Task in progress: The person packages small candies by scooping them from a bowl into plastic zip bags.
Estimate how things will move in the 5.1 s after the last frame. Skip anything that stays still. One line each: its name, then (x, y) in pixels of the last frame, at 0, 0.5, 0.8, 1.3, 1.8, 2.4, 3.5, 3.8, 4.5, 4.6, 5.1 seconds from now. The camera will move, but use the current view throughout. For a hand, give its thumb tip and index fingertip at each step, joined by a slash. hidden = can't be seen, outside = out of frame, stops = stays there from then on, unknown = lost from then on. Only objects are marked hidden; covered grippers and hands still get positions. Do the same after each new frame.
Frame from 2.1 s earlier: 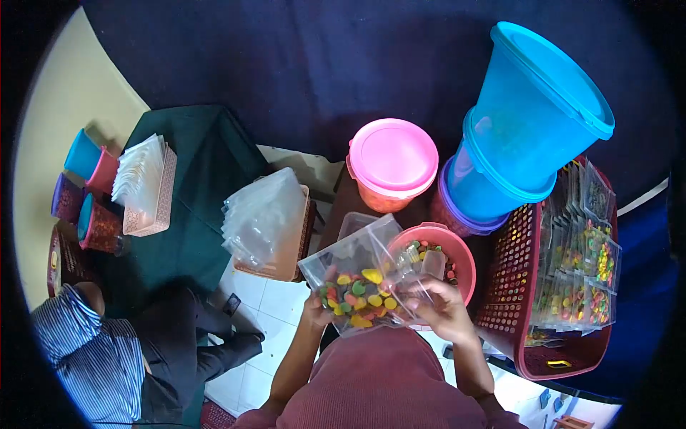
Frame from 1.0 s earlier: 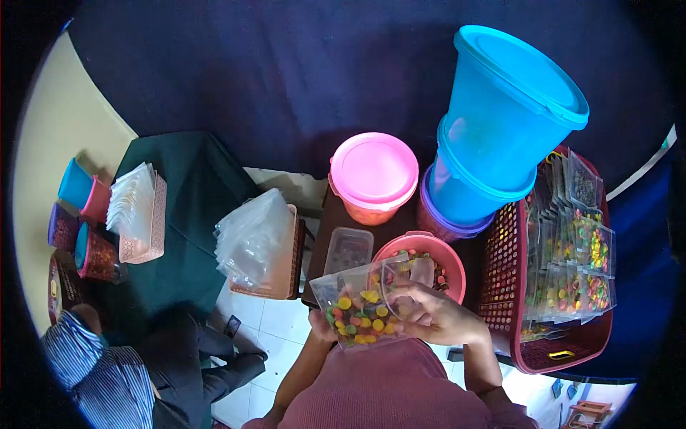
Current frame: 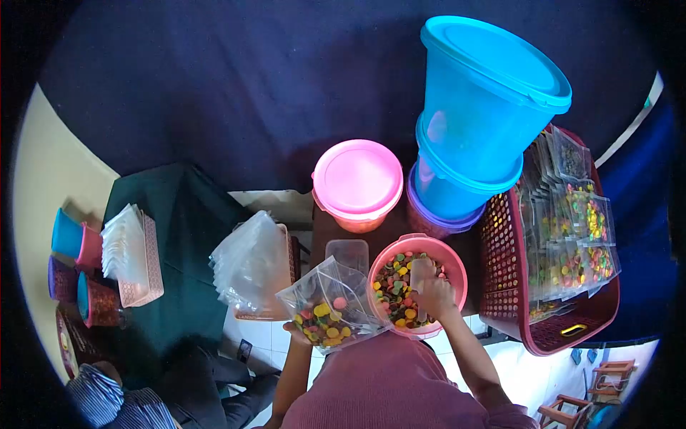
clear zip bag of colorful candies: (330, 307) (332, 310) (349, 323) (368, 311) (336, 299) (342, 305) (372, 283) (366, 280) (389, 292) (385, 292) (353, 291)
translucent plastic scoop: (422, 279) (424, 272) (425, 260) (411, 266) (414, 285) (430, 272) (389, 258) (389, 251) (416, 277) (426, 263) (428, 280)
left hand: (280, 338)/(308, 321) (279, 332)/(308, 312) (296, 344)/(327, 323) (311, 338)/(344, 314) (276, 316)/(315, 297) (286, 316)/(320, 299) (342, 293)/(358, 289) (314, 288)/(347, 275) (363, 314)/(373, 300) (361, 315)/(368, 300) (333, 311)/(334, 297)
right hand: (415, 295)/(434, 266) (431, 283)/(439, 258) (438, 273)/(430, 254) (420, 272)/(411, 257) (424, 288)/(420, 280) (445, 267)/(441, 264) (422, 245)/(415, 237) (422, 238)/(419, 229) (442, 257)/(434, 252) (464, 238)/(457, 232) (454, 269)/(462, 256)

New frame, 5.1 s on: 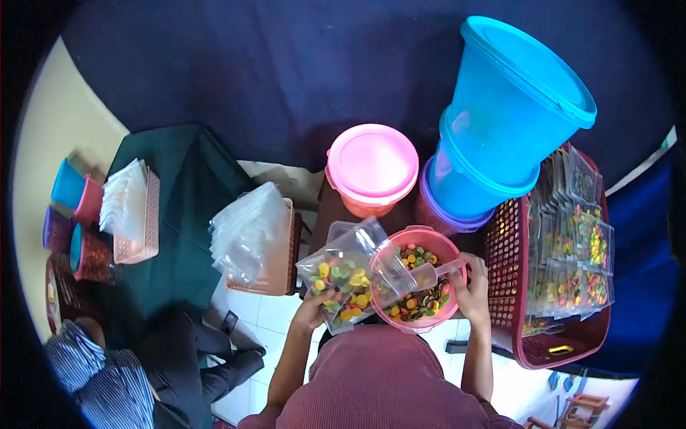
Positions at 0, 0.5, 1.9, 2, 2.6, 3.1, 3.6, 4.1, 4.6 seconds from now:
clear zip bag of colorful candies: (353, 275) (373, 279) (369, 262) (363, 265) (367, 264) (377, 268) (378, 263) (371, 259) (382, 274)
left hand: (330, 291)/(332, 278) (344, 283)/(350, 272) (357, 273)/(355, 264) (353, 271)/(350, 261) (354, 278)/(354, 267) (341, 295)/(351, 271) (343, 288)/(343, 264) (335, 278)/(338, 260) (349, 292)/(346, 272)
right hand: (458, 266)/(469, 254) (414, 276)/(414, 269) (400, 285)/(397, 274) (394, 287)/(393, 274) (397, 292)/(396, 282) (418, 285)/(415, 273) (415, 278)/(418, 269) (404, 276)/(404, 277) (417, 285)/(417, 277)

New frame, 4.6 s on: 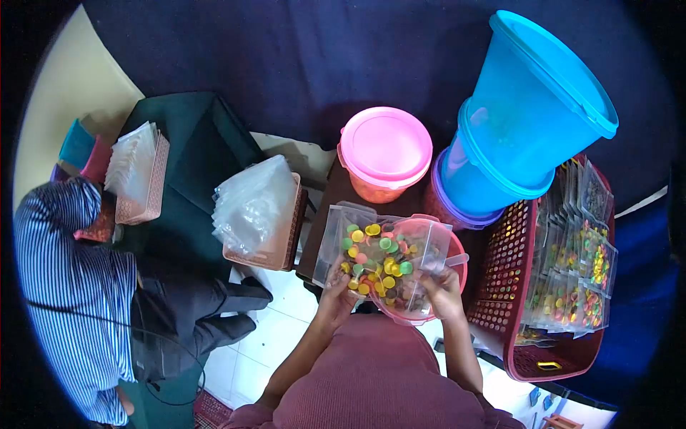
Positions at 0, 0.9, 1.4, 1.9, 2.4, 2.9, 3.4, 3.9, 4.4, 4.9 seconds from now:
clear zip bag of colorful candies: (382, 258) (389, 245) (388, 255) (401, 255) (398, 261) (369, 229) (371, 239) (404, 238) (367, 263) (295, 251)
left hand: (346, 273)/(346, 253) (291, 258)/(314, 242) (279, 241)/(290, 228) (312, 255)/(316, 244) (309, 263)/(317, 250) (343, 249)/(354, 238) (336, 235)/(367, 234) (276, 273)/(266, 262) (318, 266)/(316, 240) (268, 264)/(276, 247)
right hand: (417, 274)/(417, 267) (429, 270)/(427, 253) (429, 272)/(426, 254) (433, 280)/(429, 262) (428, 280)/(424, 264) (398, 270)/(400, 249) (392, 276)/(392, 259) (442, 267)/(441, 249) (406, 281)/(402, 262) (329, 271)/(329, 261)

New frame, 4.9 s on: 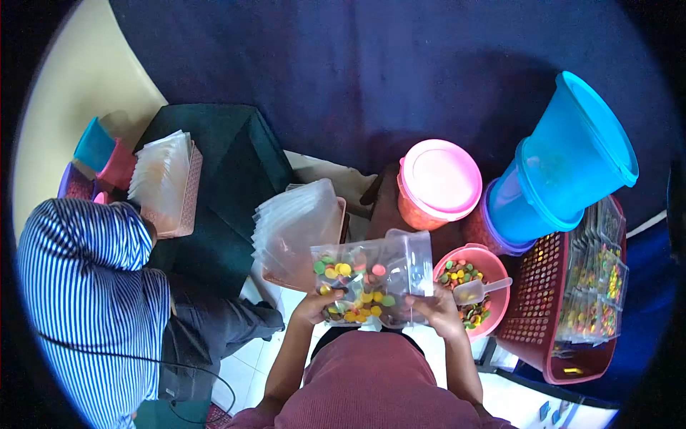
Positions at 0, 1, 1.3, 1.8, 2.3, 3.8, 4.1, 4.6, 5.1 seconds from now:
clear zip bag of colorful candies: (371, 281) (334, 272) (334, 268) (331, 269) (364, 277) (358, 280) (346, 275) (347, 281) (363, 281)
left hand: (341, 294)/(344, 276) (298, 260)/(307, 251) (281, 246)/(297, 243) (286, 253)/(283, 246) (319, 258)/(318, 252) (327, 293)/(326, 278) (314, 284)/(316, 268) (313, 284)/(318, 269) (330, 287)/(335, 272)
right hand: (410, 300)/(408, 290) (363, 312)/(362, 309) (364, 308)/(364, 303) (375, 306)/(376, 302) (404, 313)/(405, 307) (404, 318)/(401, 306) (385, 319)/(385, 313) (378, 322)/(379, 316) (401, 319)/(402, 302)

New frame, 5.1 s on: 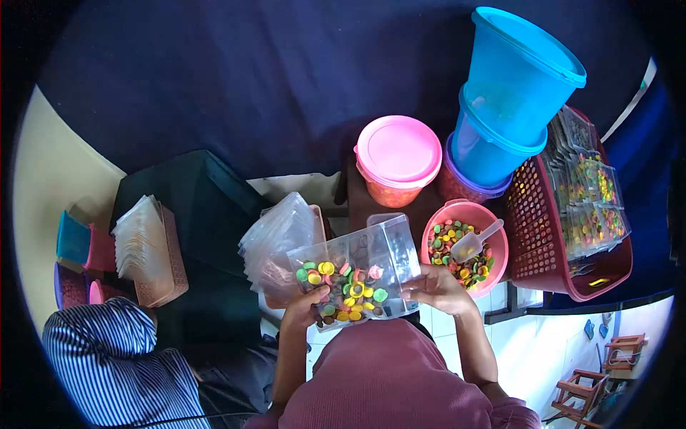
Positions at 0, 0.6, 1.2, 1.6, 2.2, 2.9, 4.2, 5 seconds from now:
clear zip bag of colorful candies: (356, 273) (399, 269) (407, 273) (403, 273) (368, 268) (379, 269) (413, 261) (414, 253)
left hand: (328, 290)/(328, 274) (370, 285)/(367, 274) (383, 293)/(373, 279) (381, 293)/(373, 280) (344, 285)/(342, 273) (357, 283)/(351, 270) (400, 279)/(388, 270) (403, 273)/(393, 265)
right hand: (405, 296)/(400, 279) (441, 272)/(434, 259) (447, 259)/(438, 248) (429, 232)/(426, 230) (402, 245)/(395, 235) (413, 239)/(408, 233) (443, 237)/(438, 233) (459, 254)/(447, 239)

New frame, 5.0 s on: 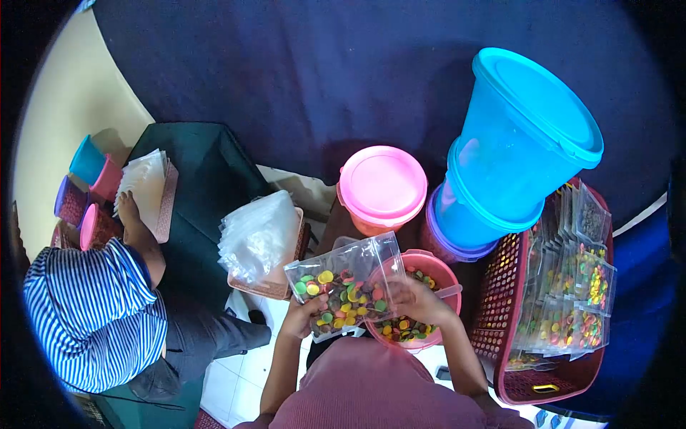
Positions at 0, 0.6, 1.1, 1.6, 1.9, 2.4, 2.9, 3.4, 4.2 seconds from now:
clear zip bag of colorful candies: (346, 285) (346, 286) (339, 295) (338, 300) (341, 301) (343, 304) (355, 308) (364, 313) (341, 280)
left hand: (325, 298)/(324, 288) (325, 298)/(325, 288) (317, 308)/(319, 297) (317, 314)/(316, 303) (317, 313)/(316, 301) (321, 313)/(323, 301) (330, 315)/(331, 305) (335, 318)/(333, 308) (309, 304)/(324, 296)
right hand: (393, 304)/(387, 285) (389, 312)/(387, 299) (385, 326)/(383, 317) (381, 325)/(380, 307) (384, 325)/(380, 309) (386, 316)/(384, 302) (389, 305)/(388, 293) (393, 292)/(391, 282) (433, 306)/(394, 281)

